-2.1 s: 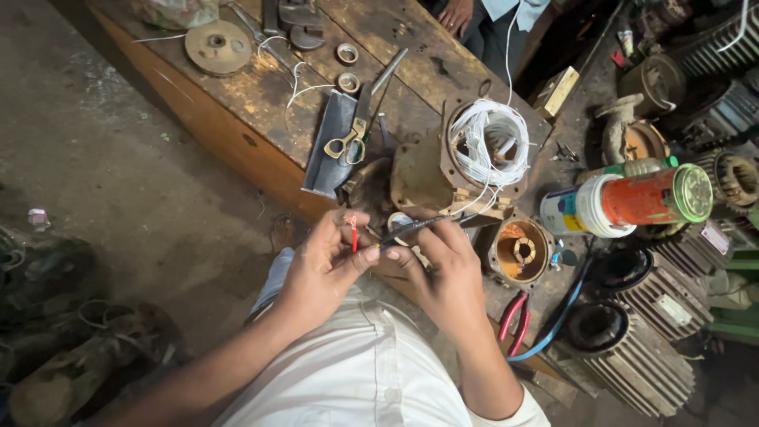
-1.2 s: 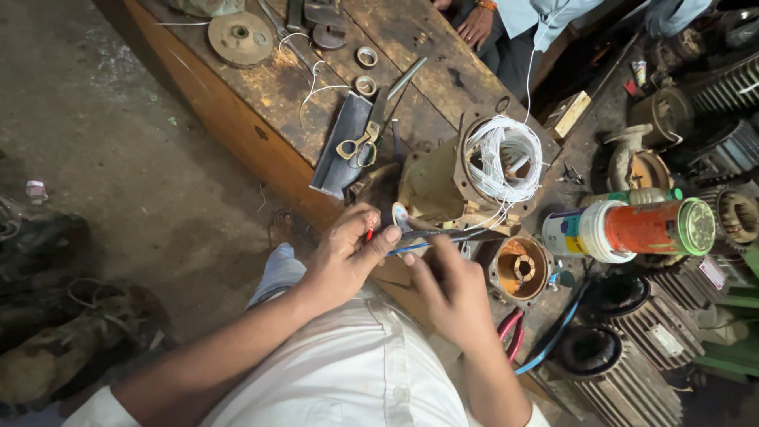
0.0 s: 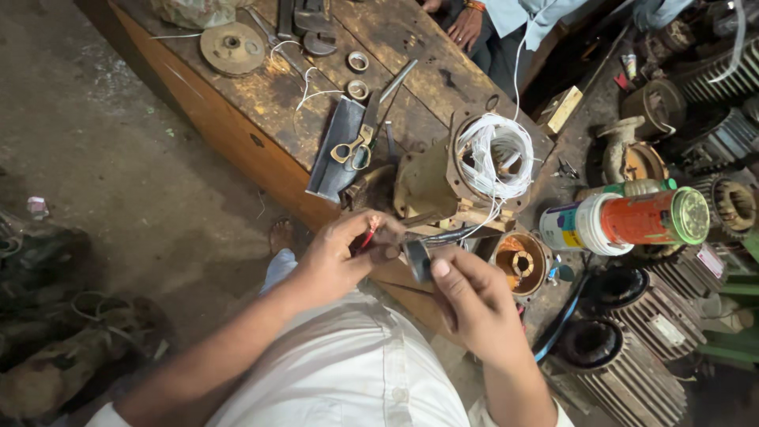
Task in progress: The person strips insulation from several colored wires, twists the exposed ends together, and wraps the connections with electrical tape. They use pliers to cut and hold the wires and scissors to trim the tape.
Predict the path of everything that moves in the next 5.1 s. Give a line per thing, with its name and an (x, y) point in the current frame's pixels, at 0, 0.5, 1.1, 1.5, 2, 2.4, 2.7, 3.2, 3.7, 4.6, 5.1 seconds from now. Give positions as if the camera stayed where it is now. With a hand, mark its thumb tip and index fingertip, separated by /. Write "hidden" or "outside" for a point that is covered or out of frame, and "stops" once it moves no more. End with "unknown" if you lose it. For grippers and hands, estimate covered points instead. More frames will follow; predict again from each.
black electrical tape roll: (417, 261) (406, 221) (408, 219) (410, 251) (405, 232) (395, 205) (407, 232) (407, 216) (413, 211) (410, 218) (420, 246)
black cable with red, blue and yellow wires: (371, 241) (411, 244) (405, 246) (383, 238) (434, 235) (395, 240) (430, 236) (399, 238) (414, 232) (413, 239) (415, 256)
left hand: (391, 252)/(394, 236) (401, 235)/(397, 242) (401, 224)/(389, 226) (386, 243)/(389, 229) (392, 228)/(384, 227) (386, 229)/(376, 229) (391, 227)/(382, 224) (392, 217)/(371, 226) (396, 233)/(380, 227) (398, 228)/(387, 225) (401, 238)/(386, 234)
right hand: (431, 268)/(421, 270) (415, 252)/(422, 243) (432, 251)/(429, 237) (438, 256)/(411, 255) (405, 247)/(414, 248) (422, 240)/(416, 226) (406, 250)/(410, 245) (412, 244)/(420, 222) (448, 245)/(426, 221) (413, 248)/(417, 234) (396, 254)/(404, 226)

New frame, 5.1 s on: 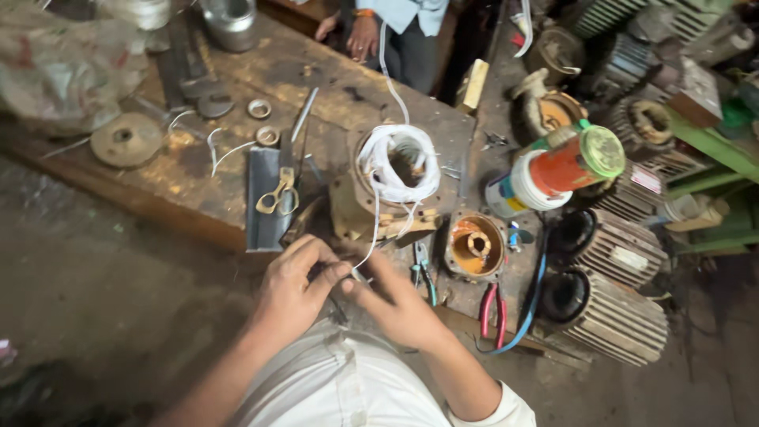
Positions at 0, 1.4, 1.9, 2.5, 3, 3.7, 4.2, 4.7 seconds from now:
black electrical tape roll: (359, 270) hidden hidden (444, 213) stops
black cable with red, blue and yellow wires: (365, 279) (378, 261) (433, 353) (432, 351) (433, 344) (433, 328) (418, 319) (427, 317)
long white motor lead wire: (383, 62) (383, 62) (383, 62) (383, 62) (383, 62) (383, 62) (367, 59) (559, 150)
left hand: (346, 266)/(332, 266) (374, 289)/(362, 279) (410, 284)/(417, 272) (391, 221)/(420, 230) (371, 210)/(400, 209) (410, 339)/(420, 322) (404, 105)/(375, 95) (522, 131)/(560, 104)
right hand: (345, 284)/(346, 253) (368, 281)/(337, 275) (436, 379)/(432, 347) (428, 373)/(439, 350) (423, 369)/(433, 346) (427, 349)/(429, 352) (422, 340)/(424, 333) (428, 339)/(430, 330)

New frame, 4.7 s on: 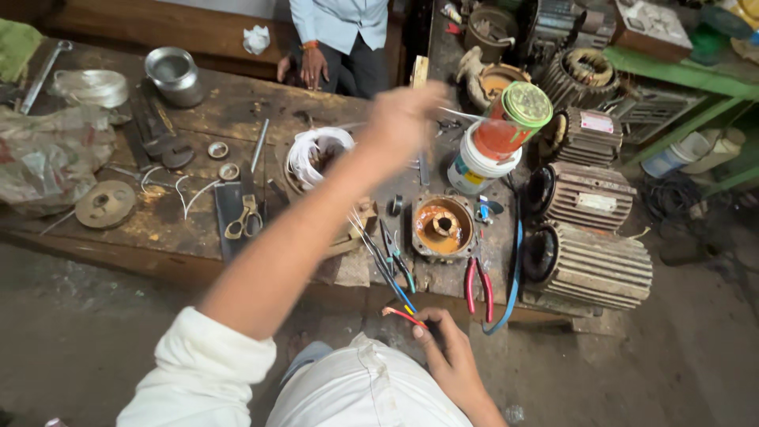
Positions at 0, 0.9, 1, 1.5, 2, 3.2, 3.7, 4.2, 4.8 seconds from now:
black cable with red, blue and yellow wires: (408, 306) (405, 313) (406, 317) (399, 323) (402, 327) (397, 314) (382, 273) stops
long white motor lead wire: (463, 115) (431, 160) (436, 142) (475, 136) (394, 243) (372, 275) (397, 310) (398, 312) (366, 285)
left hand: (433, 108)/(458, 74) (379, 134)/(373, 122) (389, 134)/(381, 127) (393, 132)/(393, 127) (371, 224)/(384, 212) (357, 251)/(359, 233) (375, 310)/(390, 301) (381, 334)/(384, 321) (353, 276)/(342, 268)
right hand: (417, 329)/(419, 320) (413, 340)/(416, 332) (412, 343)/(414, 336) (403, 350)/(408, 344) (403, 351)/(410, 347) (399, 336)/(403, 332) (403, 334)/(412, 329) (399, 335)/(406, 331) (406, 347)/(400, 357)

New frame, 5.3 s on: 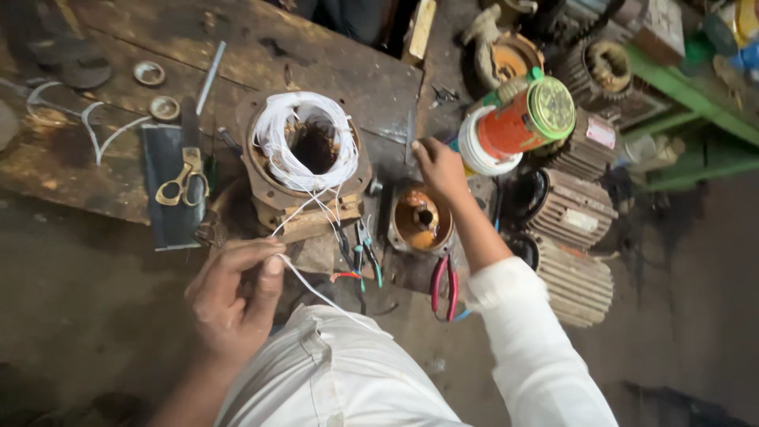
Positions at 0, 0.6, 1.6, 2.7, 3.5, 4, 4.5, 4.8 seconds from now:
long white motor lead wire: (302, 281) (286, 305) (377, 275) (309, 254) (369, 316) (363, 320) (375, 334) (367, 322)
flat steel knife blade: (410, 136) (389, 126) (357, 288) outside (347, 285) (338, 287) (337, 304) (437, 337)
left hand: (278, 261)/(273, 249) (273, 290)/(272, 278) (338, 278)/(342, 269) (291, 261)/(259, 278) (315, 320)/(305, 307) (307, 321)/(289, 305) (310, 330)/(298, 309) (292, 296)/(282, 285)
right hand: (411, 139)/(418, 144) (392, 142)/(404, 137) (360, 319)/(372, 273) outside (327, 329)/(351, 272) (322, 318)/(339, 276) (344, 322)/(330, 288) (453, 359)/(449, 315)

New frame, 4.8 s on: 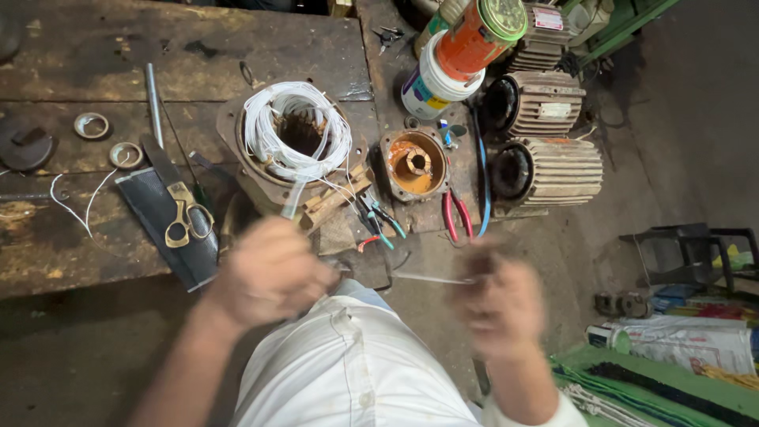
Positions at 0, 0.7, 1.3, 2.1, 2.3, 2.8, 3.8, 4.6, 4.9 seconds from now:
long white motor lead wire: (409, 276) (404, 268) (399, 264) (397, 283) (382, 283) (377, 253) (347, 265) (396, 286) (404, 305)
flat steel knife blade: (477, 263) (362, 287) (474, 262) (361, 269) (461, 273) (384, 294) (540, 236) (346, 282) (364, 300)
left hand: (337, 282)/(322, 276) (347, 284)/(311, 282) (351, 279)/(314, 282) (344, 301)/(314, 293) (330, 286)/(286, 286) (334, 283)/(307, 277) (325, 281)/(302, 281) (337, 309)/(315, 298) (341, 317)/(313, 301)
right hand: (493, 277)/(474, 242) (375, 308)/(351, 266) (465, 276)/(447, 245) (365, 293)/(353, 258) (468, 291)/(449, 254) (386, 316)/(371, 272) (534, 244)/(522, 227) (345, 311)/(340, 265) (385, 323)/(368, 284)

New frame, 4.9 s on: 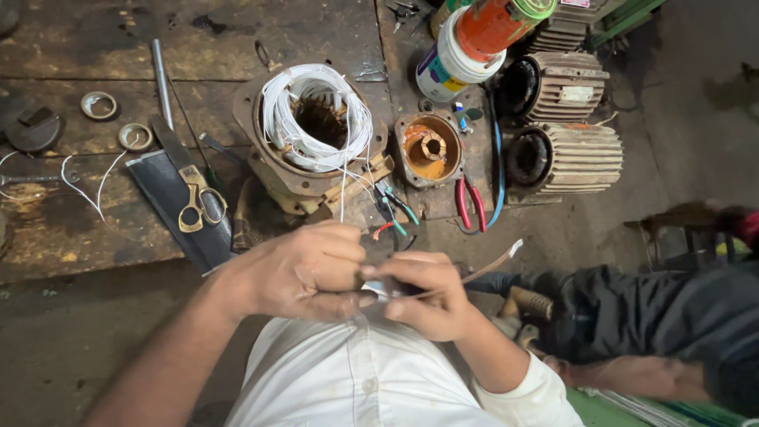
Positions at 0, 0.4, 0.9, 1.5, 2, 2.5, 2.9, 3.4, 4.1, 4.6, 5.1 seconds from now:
long white motor lead wire: (421, 294) (402, 272) (467, 264) (418, 272) (416, 301) (404, 245) (389, 251) (400, 258) (327, 207) (326, 230) (340, 251)
flat steel knife blade: (379, 288) (441, 273) (375, 297) (377, 280) (485, 319) (368, 275) (490, 258) (394, 255) (416, 245) (376, 241) (373, 240)
left hand: (359, 306)/(330, 290) (345, 282)/(297, 271) (359, 287)/(329, 278) (363, 283)/(321, 273) (356, 282)/(311, 267) (354, 269)/(336, 263) (349, 267)/(325, 264) (358, 283)/(334, 275) (341, 257)/(351, 248) (336, 230)/(329, 219) (274, 232)/(283, 213)
right hand: (400, 311)/(382, 272) (442, 266)/(426, 246) (385, 303)/(372, 277) (395, 287)/(386, 246) (478, 340)/(465, 298) (395, 295)/(381, 250) (501, 268)/(494, 242) (385, 274)/(379, 231) (400, 272)/(411, 239) (355, 258)/(358, 245) (352, 259)/(354, 244)

